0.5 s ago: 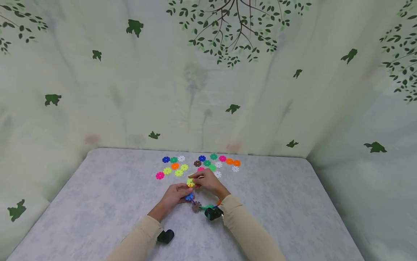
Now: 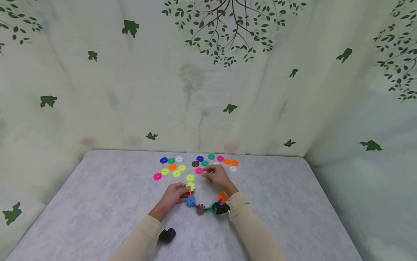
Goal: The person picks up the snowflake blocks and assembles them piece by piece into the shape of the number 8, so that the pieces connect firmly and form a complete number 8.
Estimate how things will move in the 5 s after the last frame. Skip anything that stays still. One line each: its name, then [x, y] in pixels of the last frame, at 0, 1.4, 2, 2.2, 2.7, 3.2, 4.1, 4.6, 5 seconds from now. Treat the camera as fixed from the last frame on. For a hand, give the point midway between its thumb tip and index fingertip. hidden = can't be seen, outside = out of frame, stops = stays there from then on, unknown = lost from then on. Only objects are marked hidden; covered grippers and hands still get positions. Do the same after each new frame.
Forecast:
yellow snowflake block: [191, 186] [191, 190] [189, 194] [188, 194] [187, 194] [187, 195] [186, 196] [185, 199] [185, 199]
white snowflake block: hidden [192, 184] [193, 188] hidden hidden hidden hidden hidden [187, 193]
white snowflake block: hidden hidden hidden [206, 174] [207, 174] [195, 181] [191, 184] stops
right hand: [196, 174] [188, 182] [190, 180] [202, 172] [201, 175] [189, 177] [185, 181] [186, 179] [228, 167]

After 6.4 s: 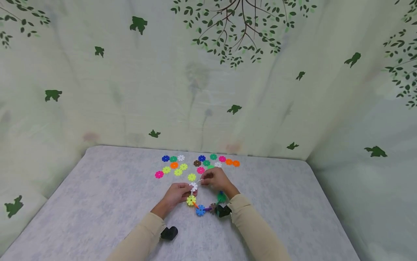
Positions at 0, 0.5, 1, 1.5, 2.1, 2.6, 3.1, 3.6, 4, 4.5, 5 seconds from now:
multicolored snowflake block assembly: [206, 208] [205, 209] [207, 211] [208, 213] [208, 213] [208, 213] [207, 213] [206, 214] [205, 215] stops
yellow snowflake block: [191, 200] [191, 201] [192, 204] [192, 208] [192, 208] [192, 208] [192, 208] [191, 209] [191, 210] [190, 213] [190, 214]
white snowflake block: [192, 194] [192, 193] [193, 197] [191, 201] [191, 201] [192, 201] [191, 201] [191, 202] [190, 203] [188, 207] [188, 207]
white snowflake block: [194, 186] [194, 186] [195, 189] [192, 194] [191, 194] [191, 194] [191, 194] [190, 195] [190, 196] [187, 200] [187, 200]
white snowflake block: [201, 180] [199, 181] [197, 184] [196, 190] [195, 190] [196, 189] [196, 188] [194, 190] [194, 191] stops
orange snowflake block: [236, 163] [236, 163] [236, 163] [236, 164] [237, 165] [215, 174] [200, 182] [198, 184] [198, 185] [195, 188] [195, 187]
right hand: [195, 181] [194, 181] [193, 184] [218, 165] [229, 165] [209, 171] [195, 179] [192, 181] [192, 182] [224, 164] [223, 163]

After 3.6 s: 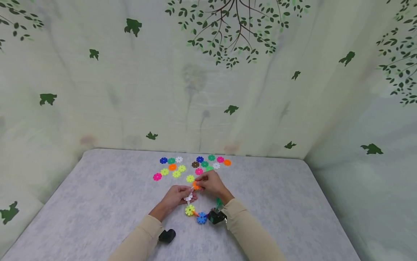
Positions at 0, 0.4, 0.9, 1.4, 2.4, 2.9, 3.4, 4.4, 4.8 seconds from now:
orange snowflake block: [227, 162] [227, 162] [227, 162] [226, 163] [198, 187] stops
light green snowflake block: [209, 169] [209, 169] [209, 169] [209, 169] [209, 169] [209, 169] [209, 170] [205, 184] [202, 185]
right hand: [190, 183] [190, 183] [222, 164] [221, 164] [192, 186] [202, 175] [204, 172] [198, 181] [197, 183]

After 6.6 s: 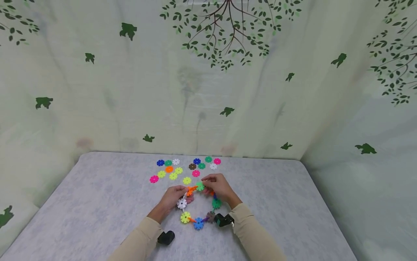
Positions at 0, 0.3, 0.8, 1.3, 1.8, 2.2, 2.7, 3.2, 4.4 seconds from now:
pink snowflake block: [217, 161] [217, 161] [217, 161] [217, 161] [216, 163] [218, 164] [208, 178] [202, 185] [199, 186]
left hand: [183, 190] [182, 190] [182, 188] [182, 189] [182, 187] [186, 183] stops
right hand: [196, 181] [209, 175] [214, 171] [213, 163] [212, 164] [214, 164] [203, 178] [199, 185] [194, 186]

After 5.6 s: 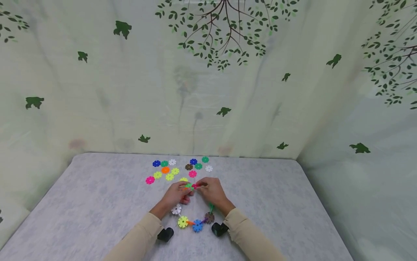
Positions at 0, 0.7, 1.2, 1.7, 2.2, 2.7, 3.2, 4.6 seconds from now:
multicolored snowflake block assembly: [197, 221] [195, 218] [195, 217] [195, 217] [196, 218] [196, 219] [196, 219] [181, 200]
yellow snowflake block: [183, 222] [184, 222] [185, 221] [185, 221] [185, 222] [186, 223] [185, 224] [164, 195]
white snowflake block: [176, 210] [176, 211] [176, 210] [176, 210] [176, 212] [177, 212] [176, 213] [172, 183]
orange snowflake block: hidden [181, 198] [181, 198] hidden hidden hidden hidden [184, 178]
right hand: [191, 185] [200, 189] [194, 187] [192, 188] [192, 188] [191, 189] [191, 189] [194, 195]

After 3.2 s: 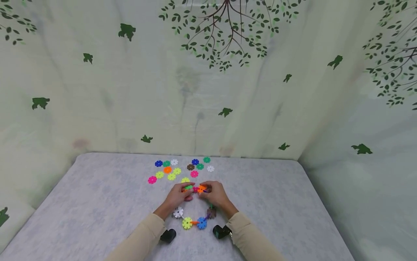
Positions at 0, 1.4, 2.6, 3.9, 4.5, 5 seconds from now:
multicolored snowflake block assembly: [197, 218] [183, 199] stops
yellow snowflake block: [187, 223] [166, 195] stops
white snowflake block: [178, 212] [174, 183] stops
light green snowflake block: [189, 188] [198, 183] stops
white snowflake block: [210, 168] [210, 168] [209, 168] [197, 179] stops
right hand: [193, 189] [196, 195] [204, 169] [191, 176] [189, 178] [189, 180]

